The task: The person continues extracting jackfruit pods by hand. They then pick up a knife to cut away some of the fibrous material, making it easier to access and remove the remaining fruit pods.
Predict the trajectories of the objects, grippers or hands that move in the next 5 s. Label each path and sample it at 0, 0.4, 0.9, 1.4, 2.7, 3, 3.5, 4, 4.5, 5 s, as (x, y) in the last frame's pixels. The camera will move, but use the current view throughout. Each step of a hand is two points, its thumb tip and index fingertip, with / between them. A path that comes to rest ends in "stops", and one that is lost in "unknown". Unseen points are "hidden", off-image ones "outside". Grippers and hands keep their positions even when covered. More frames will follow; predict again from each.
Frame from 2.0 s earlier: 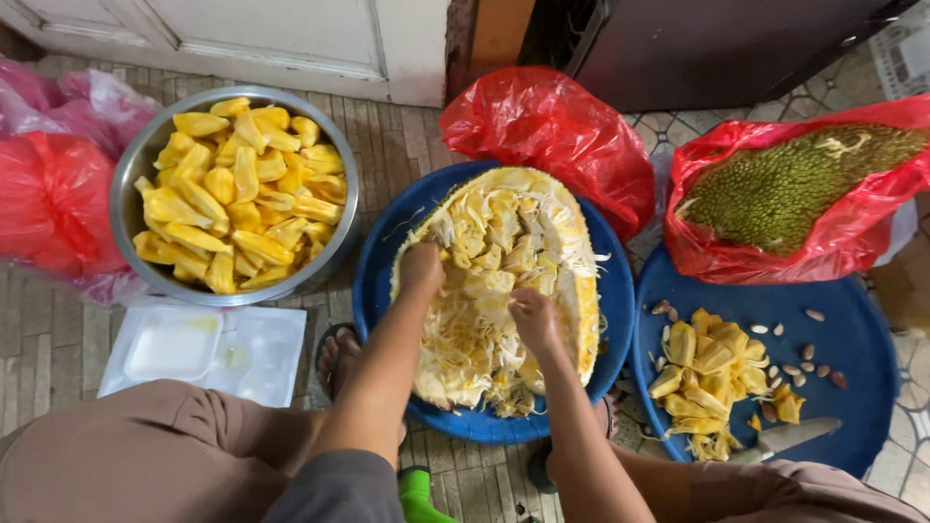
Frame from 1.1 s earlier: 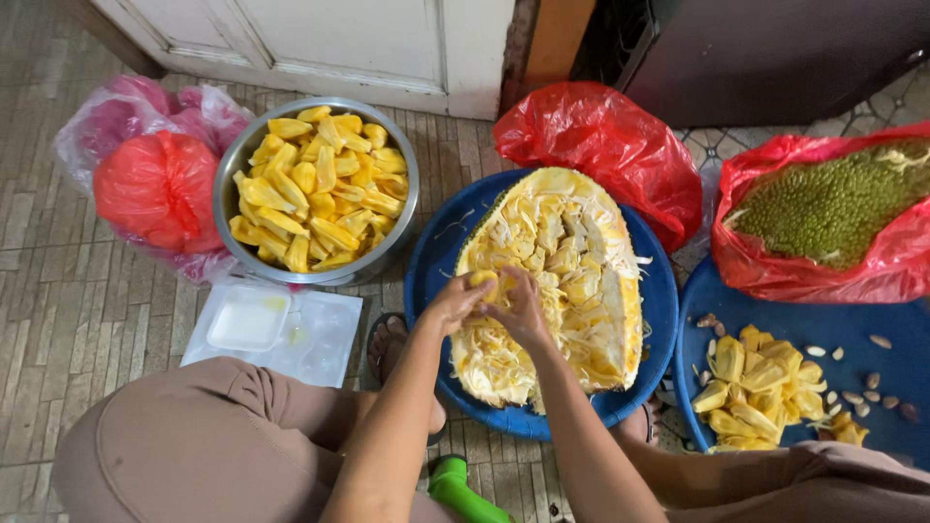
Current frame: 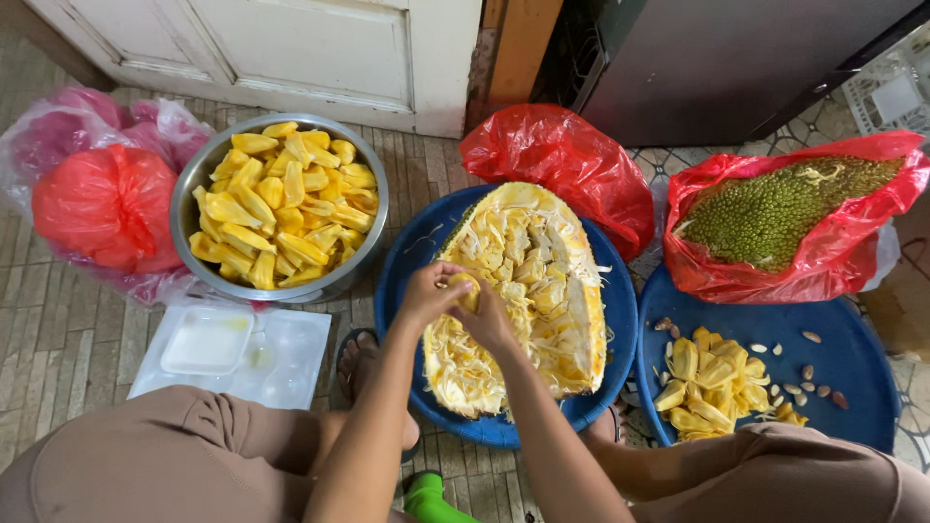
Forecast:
yellow jackfruit pod: (464, 289) (311, 188) (264, 188) hidden hidden hidden hidden hidden hidden hidden
yellow jackfruit pod: hidden hidden hidden (477, 299) (483, 292) (486, 287) (433, 274) (464, 277) (409, 247) (353, 179)
left hand: (476, 290)/(467, 275) (329, 175)/(307, 173) (273, 180)/(268, 182) (485, 280)/(481, 272) (491, 279)/(486, 282) (471, 269)/(476, 283) (425, 257)/(430, 269) (482, 266)/(484, 280) (433, 260)/(424, 274) (359, 178)/(372, 165)
right hand: (437, 320)/(453, 286) (462, 350)/(459, 317) (466, 310)/(478, 293) (482, 304)/(491, 304) (486, 312)/(485, 295) (487, 294)/(489, 279) (492, 303)/(497, 313) (460, 311)/(462, 281) (546, 277)/(548, 258) (468, 253)/(490, 216)

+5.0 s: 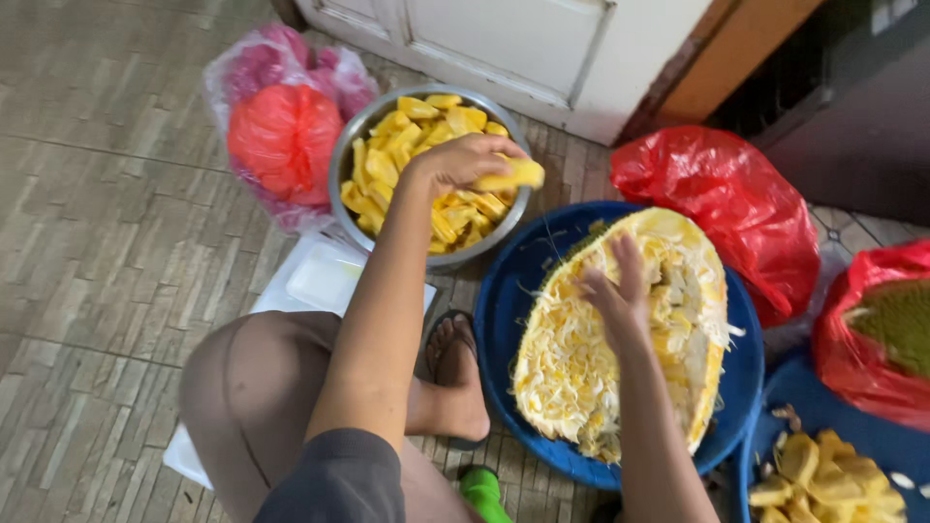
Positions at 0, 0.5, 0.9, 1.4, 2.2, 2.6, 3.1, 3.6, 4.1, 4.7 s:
yellow jackfruit pod: (509, 174) (496, 206) (490, 128) hidden hidden hidden hidden hidden hidden hidden
yellow jackfruit pod: hidden hidden hidden hidden hidden hidden (583, 306) (580, 351) (575, 319) (517, 217)
left hand: (516, 176)/(530, 164) (507, 220)/(504, 195) (491, 136)/(487, 124) (548, 209)/(536, 198) (581, 294)/(568, 291) (568, 289)/(567, 297) (596, 332)/(594, 326) (586, 364)/(590, 361) (593, 313)/(580, 309) (515, 194)/(513, 192)
right hand: (595, 277)/(629, 244) (598, 253)/(582, 256) (537, 374)/(532, 337) (645, 325)/(639, 321) (601, 360)/(610, 329) (606, 358)/(614, 327) (603, 338)/(619, 323) (621, 357)/(620, 351) (605, 339)/(610, 356) (597, 342)/(593, 357)

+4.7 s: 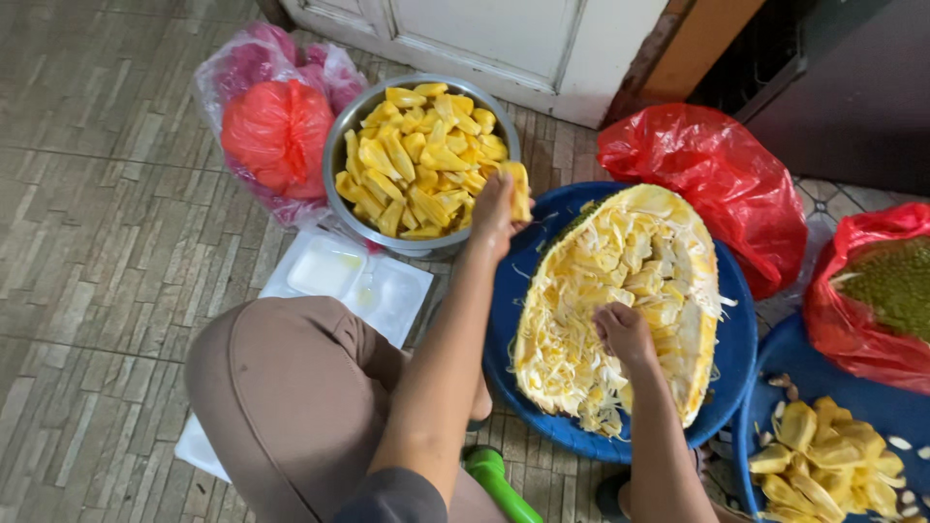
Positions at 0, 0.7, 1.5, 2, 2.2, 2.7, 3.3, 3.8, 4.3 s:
yellow jackfruit pod: (514, 192) (593, 260) (451, 204) hidden hidden hidden hidden hidden hidden
yellow jackfruit pod: hidden hidden hidden hidden hidden hidden hidden (639, 324) (622, 286)
left hand: (511, 168)/(510, 168) (605, 274)/(605, 247) (467, 210)/(456, 220) (641, 315)/(633, 297) (639, 328)/(639, 313) (644, 364)/(639, 355) (631, 333)/(618, 330) (638, 349)/(641, 350) (636, 308)/(618, 283)
right hand: (598, 312)/(595, 327) (643, 279)/(638, 286) (729, 296)/(719, 310) (679, 341)/(671, 334) (701, 351)/(725, 351) (659, 361)/(707, 354) (667, 354)/(707, 357) (662, 357)/(701, 362) (664, 329)/(699, 314)

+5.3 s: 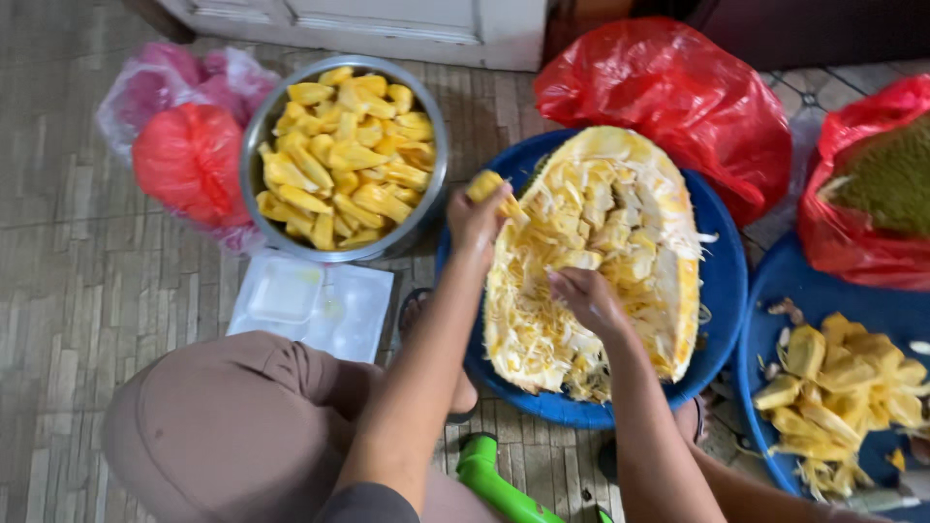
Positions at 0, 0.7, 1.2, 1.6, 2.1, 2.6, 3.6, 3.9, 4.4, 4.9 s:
opened jackfruit half: (594, 263) (594, 263) (594, 263) (594, 263) (589, 265) (531, 266) stops
left hand: (517, 179)/(490, 183) (498, 176)/(497, 160) (623, 260)/(615, 257) (608, 261)/(602, 258) (590, 278)/(588, 272) (533, 279)/(535, 277) (557, 283)/(523, 256) (592, 287)/(576, 268) (588, 297)/(579, 285) (571, 294)/(578, 276)
right hand: (544, 282)/(545, 298) (619, 285)/(614, 267) (588, 330)/(586, 333) (586, 343)/(578, 344) (585, 308)/(587, 314) (514, 309)/(522, 300) (596, 274)/(639, 249) (586, 276)/(649, 238) (593, 269)/(634, 252) (600, 278)/(637, 243)

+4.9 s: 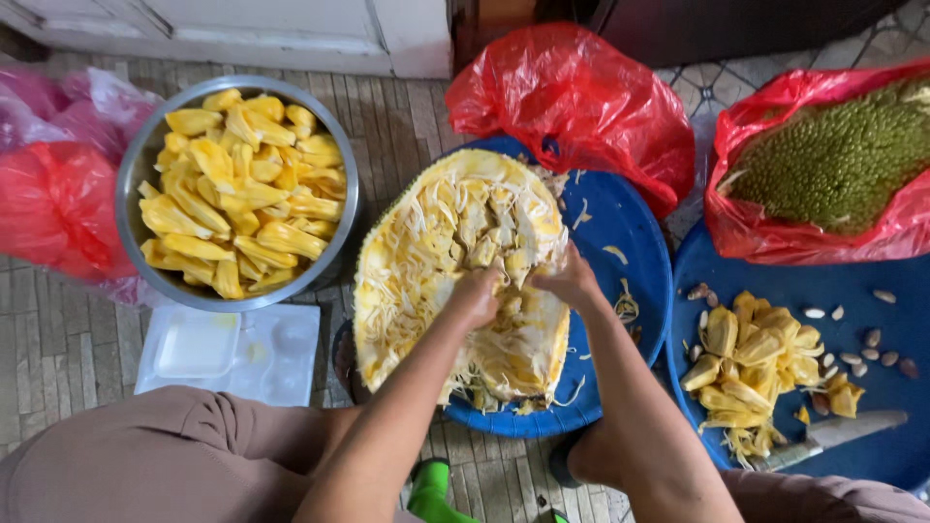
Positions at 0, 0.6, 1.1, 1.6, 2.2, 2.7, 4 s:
opened jackfruit half: (464, 276) (468, 273) (485, 270) (486, 279) stops
yellow jackfruit pod: hidden hidden hidden hidden (518, 283) (477, 307) (511, 292)
left hand: (501, 305)/(506, 285) (519, 325)/(518, 320) (551, 291)/(545, 287) (529, 303)/(527, 297) (537, 311)/(522, 309) (491, 321)/(490, 321) (494, 323)/(465, 260)
right hand: (527, 286)/(560, 245) (528, 333)/(562, 305) (549, 314)/(588, 272) (553, 314)/(588, 273) (553, 314)/(587, 272) (546, 302)/(561, 263) (523, 317)/(517, 269)

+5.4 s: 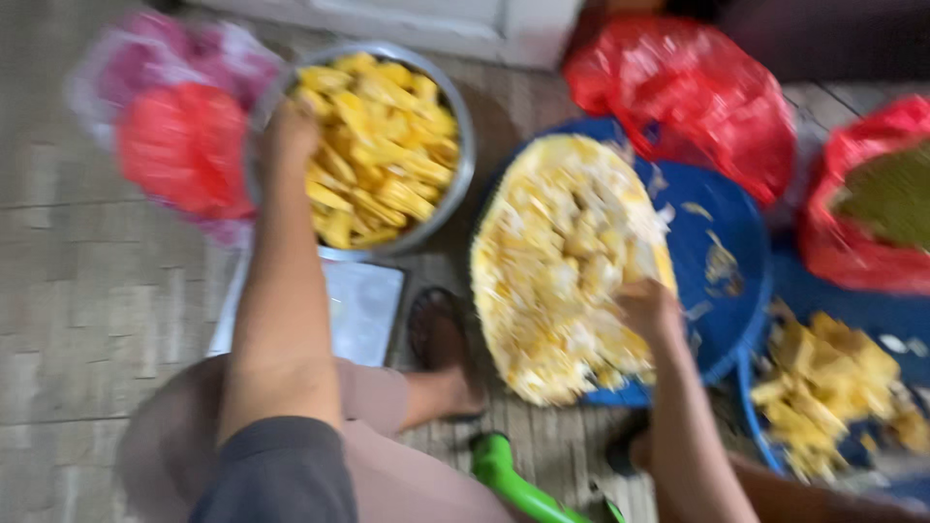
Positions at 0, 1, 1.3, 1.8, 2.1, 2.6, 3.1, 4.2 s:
yellow jackfruit pod: hidden (596, 271) (590, 269) (593, 269) (592, 278) (596, 272) (645, 257) (618, 259)
left hand: (308, 91)/(291, 100) (576, 270)/(574, 271) (579, 268)/(574, 270) (581, 267)/(575, 270) (581, 267)/(575, 270) (581, 265)/(576, 270) (650, 255)/(622, 252) (559, 272)/(554, 273)
right hand: (609, 310)/(621, 289) (587, 286)/(593, 264) (573, 285)/(599, 271) (582, 286)/(592, 278) (585, 297)/(595, 277) (589, 292)/(598, 275) (619, 267)/(642, 248) (661, 250)/(613, 242)

